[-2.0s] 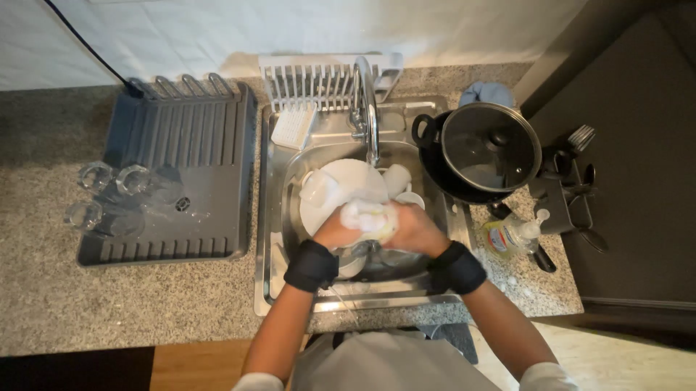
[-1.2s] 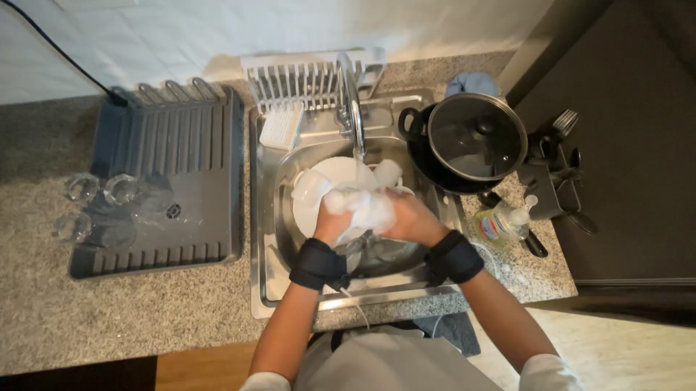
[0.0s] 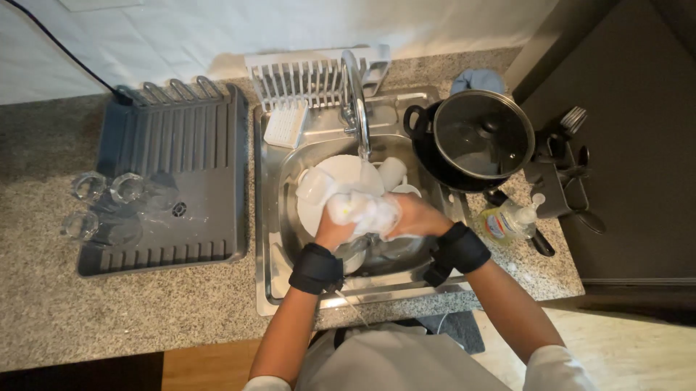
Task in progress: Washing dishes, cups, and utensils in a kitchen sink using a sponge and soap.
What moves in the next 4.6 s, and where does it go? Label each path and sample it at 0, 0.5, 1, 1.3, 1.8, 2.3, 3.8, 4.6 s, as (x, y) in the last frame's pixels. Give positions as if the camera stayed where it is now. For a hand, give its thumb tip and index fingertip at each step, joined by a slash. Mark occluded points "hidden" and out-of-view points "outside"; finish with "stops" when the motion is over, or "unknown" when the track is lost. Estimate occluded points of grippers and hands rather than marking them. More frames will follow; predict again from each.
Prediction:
yellow and green sponge: (351, 205) (344, 211) (378, 198) (406, 214) (410, 193) (410, 177) (403, 188) (408, 198)
clear drinking glass: (380, 214) (375, 220) (400, 198) (412, 188) (416, 186) (413, 181) (407, 184) (412, 191)
left hand: (374, 219)/(371, 210) (363, 208)/(361, 206) (380, 206)/(375, 197) (395, 224)/(401, 216) (408, 211)/(404, 206) (399, 196)/(404, 190) (397, 210)/(400, 202) (405, 220)/(405, 206)
right hand: (385, 237)/(374, 204) (383, 243)/(372, 208) (394, 205)/(394, 178) (393, 209)/(399, 183) (402, 184)/(398, 185) (400, 180)/(395, 178) (400, 184)/(394, 181) (405, 191)/(396, 186)

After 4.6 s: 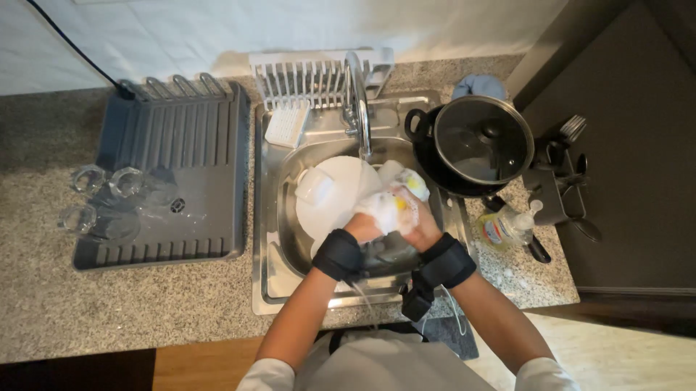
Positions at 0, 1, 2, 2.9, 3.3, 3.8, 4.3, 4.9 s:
yellow and green sponge: (402, 198) (369, 217) (359, 204) (386, 191) (374, 196) (338, 176) (362, 197) (363, 190)
clear drinking glass: (407, 190) (398, 201) (383, 208) (382, 184) (406, 203) (392, 218) (390, 234) (382, 224)
left hand: (399, 219)/(400, 205) (367, 199)/(379, 190) (352, 190)/(356, 186) (393, 213)/(401, 186) (380, 209)/(372, 183) (360, 194)/(345, 179) (369, 205)/(367, 186) (369, 197)/(355, 183)
right hand: (399, 190)/(391, 185) (404, 222)/(392, 201) (404, 197)/(392, 193) (410, 192)/(394, 187) (417, 189)/(399, 180) (394, 204)/(382, 195) (387, 223)/(373, 231) (377, 226)/(365, 214)

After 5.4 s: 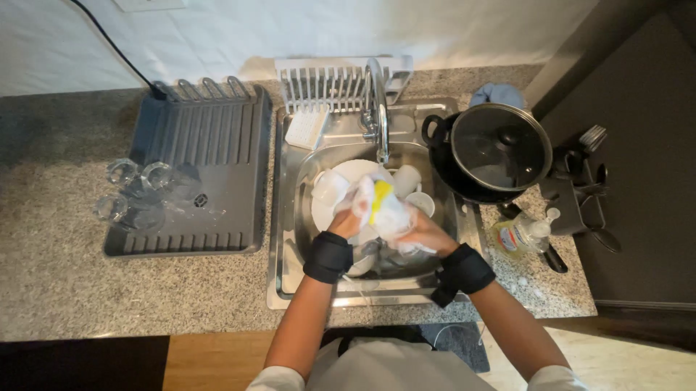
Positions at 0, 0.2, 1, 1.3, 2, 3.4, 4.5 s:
yellow and green sponge: (380, 199) (377, 195) (390, 206) (388, 211) (385, 215) (387, 227) (371, 184)
clear drinking glass: (396, 220) (395, 212) (396, 212) (397, 219) (400, 212) (393, 220) (403, 207)
left hand: (369, 193)/(374, 190) (367, 197)/(365, 179) (379, 212)/(372, 191) (392, 219)/(396, 208) (375, 205)/(361, 195) (377, 217)/(387, 204) (362, 185)/(363, 181)
right hand: (395, 238)/(386, 203) (394, 242)/(389, 193) (386, 229)/(388, 194) (390, 244)/(383, 215) (393, 235)/(388, 207) (383, 248)/(384, 226) (408, 230)/(402, 186)

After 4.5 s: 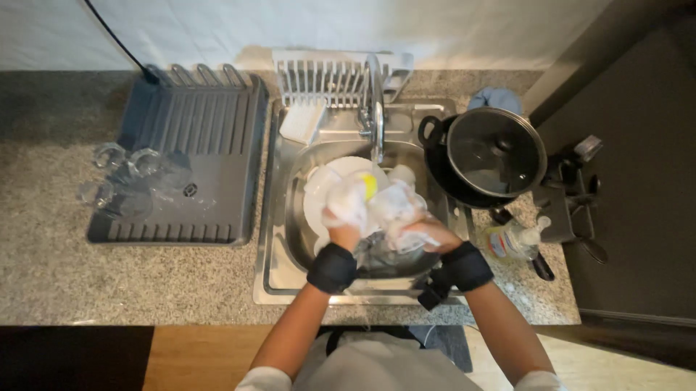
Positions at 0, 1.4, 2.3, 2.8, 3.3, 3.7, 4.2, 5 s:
yellow and green sponge: (367, 187) (355, 200) (399, 211) (360, 190) (375, 216) (340, 260) stops
clear drinking glass: (398, 212) (390, 213) (408, 192) (419, 228) (388, 228) (400, 216) (378, 192) (381, 195)
left hand: (357, 188)/(358, 184) (353, 202)/(352, 191) (416, 214)/(396, 193) (368, 184)/(367, 181) (369, 212)/(375, 189) (346, 241)/(351, 234) (360, 197)/(354, 187) (374, 178)/(371, 179)
right hand: (402, 235)/(398, 191) (413, 190)/(396, 193) (419, 210)/(406, 195) (412, 222)/(402, 210) (380, 258)/(382, 201) (404, 216)/(392, 203) (389, 207)/(385, 194) (391, 199)/(390, 184)

